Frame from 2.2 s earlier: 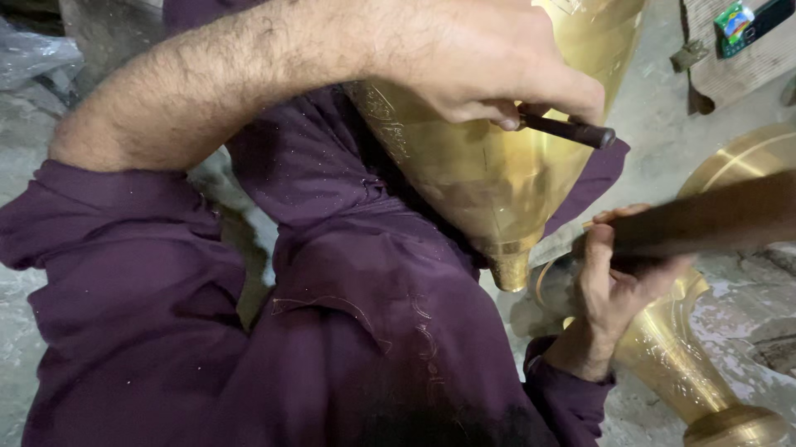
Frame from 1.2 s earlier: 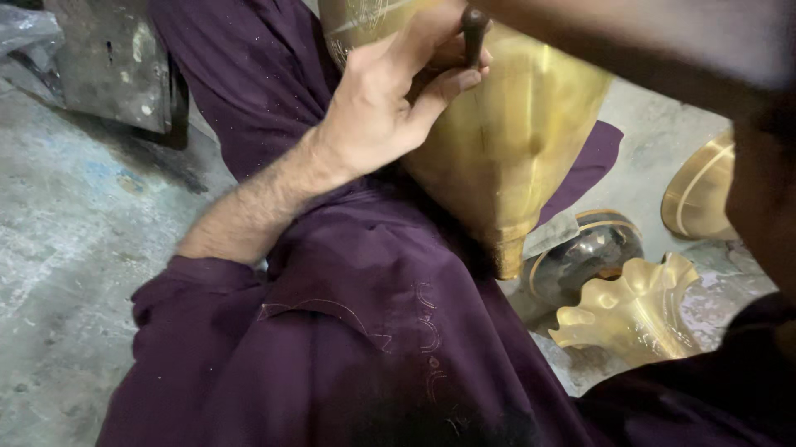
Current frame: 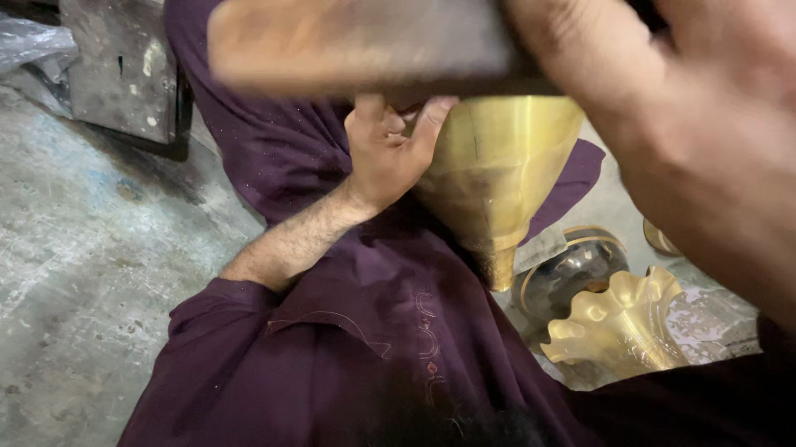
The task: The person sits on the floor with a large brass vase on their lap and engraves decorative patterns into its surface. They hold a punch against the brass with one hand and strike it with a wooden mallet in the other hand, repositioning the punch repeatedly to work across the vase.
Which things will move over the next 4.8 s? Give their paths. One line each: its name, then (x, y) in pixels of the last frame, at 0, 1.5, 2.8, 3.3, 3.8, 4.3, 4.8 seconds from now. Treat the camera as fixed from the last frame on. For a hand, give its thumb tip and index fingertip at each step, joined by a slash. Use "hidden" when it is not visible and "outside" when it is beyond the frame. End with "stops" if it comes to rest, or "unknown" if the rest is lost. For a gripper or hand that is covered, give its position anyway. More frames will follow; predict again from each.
dark metal punch: hidden (546, 76) outside outside outside outside outside
wooden mallet stick: (404, 43) (572, 147) outside outside outside outside outside
left hand: (448, 100)/(423, 73) (499, 89)/(562, 83) outside outside outside outside outside
right hand: (628, 118)/(609, 85) (554, 182)/(601, 153) (713, 48)/(783, 3) outside outside outside outside

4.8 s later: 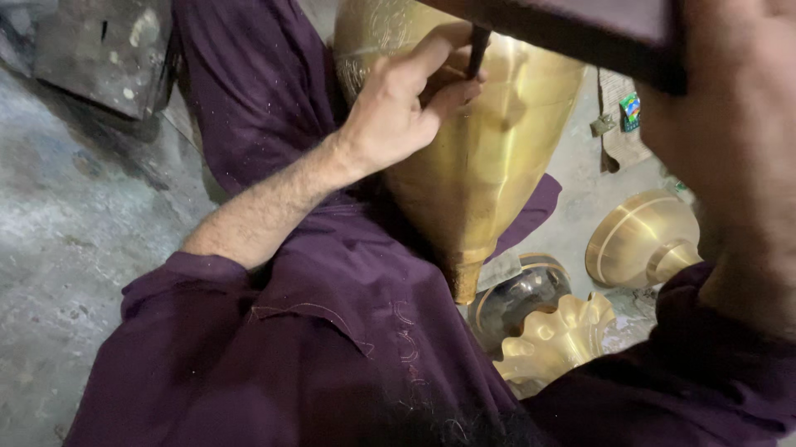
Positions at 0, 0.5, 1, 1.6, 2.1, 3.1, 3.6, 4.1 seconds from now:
dark metal punch: (478, 52) (485, 83) (495, 88) (509, 101) (537, 181) (552, 140) (553, 138) (541, 157)
wooden mallet stick: (578, 27) (551, 40) (574, 42) (745, 90) (605, 168) (709, 113) (664, 120) (641, 148)
left hand: (490, 77)/(497, 13) (488, 112)/(500, 57) (499, 113)/(513, 61) (512, 128)/(525, 78) (527, 194)/(542, 170) (553, 159)/(569, 117) (546, 164)/(561, 127) (529, 178)/(543, 143)
right hand: (632, 71)/(680, 24) (630, 78)/(677, 56) (626, 89)/(675, 63) (670, 122)/(734, 62) (648, 190)/(687, 158) (685, 148)/(722, 134) (696, 154)/(726, 144) (683, 175)/(725, 167)

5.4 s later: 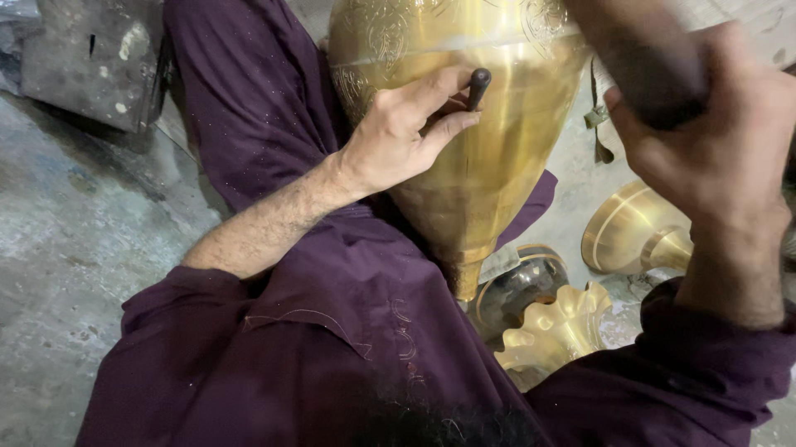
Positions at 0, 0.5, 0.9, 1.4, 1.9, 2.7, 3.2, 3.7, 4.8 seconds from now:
dark metal punch: (476, 91) (495, 69) (502, 48) (507, 16) (508, 0) outside outside outside outside
wooden mallet stick: (637, 52) (684, 24) (597, 5) outside outside outside outside (747, 1) outside
left hand: (472, 118)/(479, 74) (486, 100)/(500, 47) (499, 74)/(512, 26) (501, 47)/outside (508, 31)/outside (497, 23)/outside (501, 6)/outside outside outside
right hand: (624, 95)/(673, 85) (651, 75)/(698, 34) (654, 36)/outside outside outside outside outside (620, 46)/(660, 29) outside

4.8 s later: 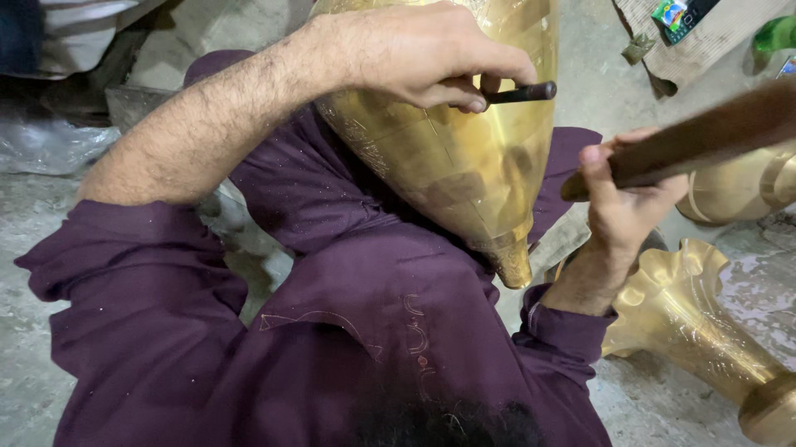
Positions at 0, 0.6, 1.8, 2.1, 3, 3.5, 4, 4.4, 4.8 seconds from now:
dark metal punch: (516, 94) (501, 36) (460, 18) (444, 15) (431, 19) (442, 25) (447, 21) (429, 23) (407, 13)
wooden mallet stick: (690, 140) (597, 62) (609, 31) (541, 21) (509, 25) (531, 33) (540, 18) (616, 12) outside
left hand: (491, 120)/(542, 89) (480, 65)/(537, 26) (437, 42)/(486, 6) (425, 42)/(475, 6) (415, 50)/(461, 9) (426, 54)/(477, 18) (429, 49)/(481, 14) (412, 49)/(459, 15) (394, 40)/(439, 5)
right hand: (575, 108)/(618, 103) (561, 41)/(605, 27) (528, 17)/outside outside (497, 29)/outside outside outside outside outside

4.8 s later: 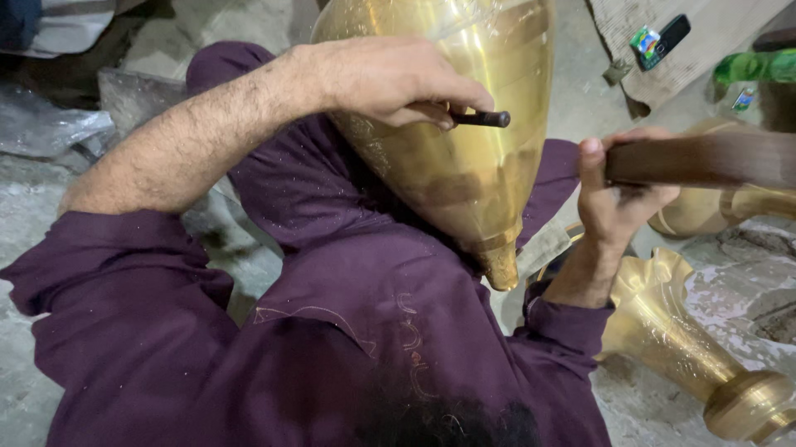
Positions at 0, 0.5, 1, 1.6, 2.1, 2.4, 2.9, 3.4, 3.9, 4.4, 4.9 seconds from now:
dark metal punch: (478, 119) (458, 116) (444, 106) (412, 95) outside (410, 16) (412, 21) (406, 12) (403, 4) outside outside
wooden mallet stick: (703, 161) (664, 139) (549, 128) (582, 110) (509, 64) (537, 41) (637, 19) (614, 9) (623, 2) outside outside
left hand: (461, 139)/(509, 118) (439, 134)/(489, 111) (425, 127)/(475, 102) (401, 116)/(448, 90) (416, 36)/outside (412, 49)/outside (407, 55)/outside (404, 50)/outside (401, 44)/outside (413, 24)/outside (422, 12)/outside
right hand: (555, 69)/(611, 65) (555, 87)/(591, 67) (538, 80)/(591, 37) (504, 46)/(538, 25) (484, 76)/(521, 42) (545, 64)/(574, 42) (588, 62)/(615, 40) (587, 39)/(617, 28) (594, 16)/(627, 12) (594, 4)/outside outside

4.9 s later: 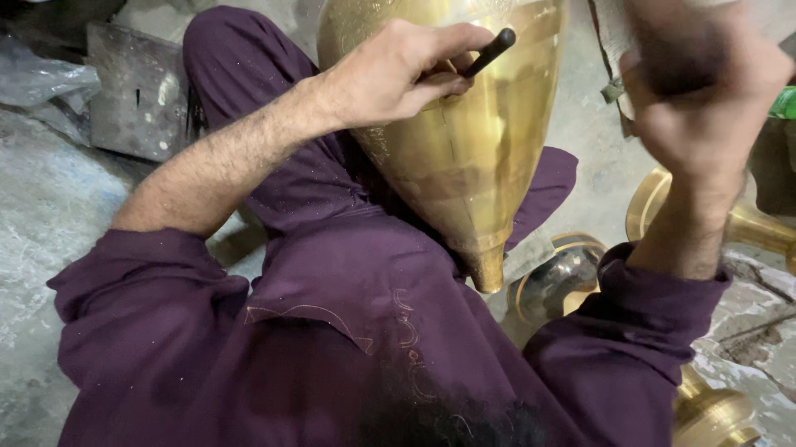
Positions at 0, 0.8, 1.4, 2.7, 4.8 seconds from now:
dark metal punch: (488, 53) (495, 58) (502, 64) (513, 88) (358, 67)
wooden mallet stick: (672, 47) (590, 43) (575, 67) (658, 86) hidden
left hand: (482, 82)/(519, 31) (491, 88)/(529, 29) (501, 94)/(532, 39) (510, 112)/(547, 65) (389, 70)/(361, 36)
right hand: (629, 69)/(656, 59) (623, 91)/(659, 66) (598, 105)/(637, 87) (644, 94)/(678, 83) unknown

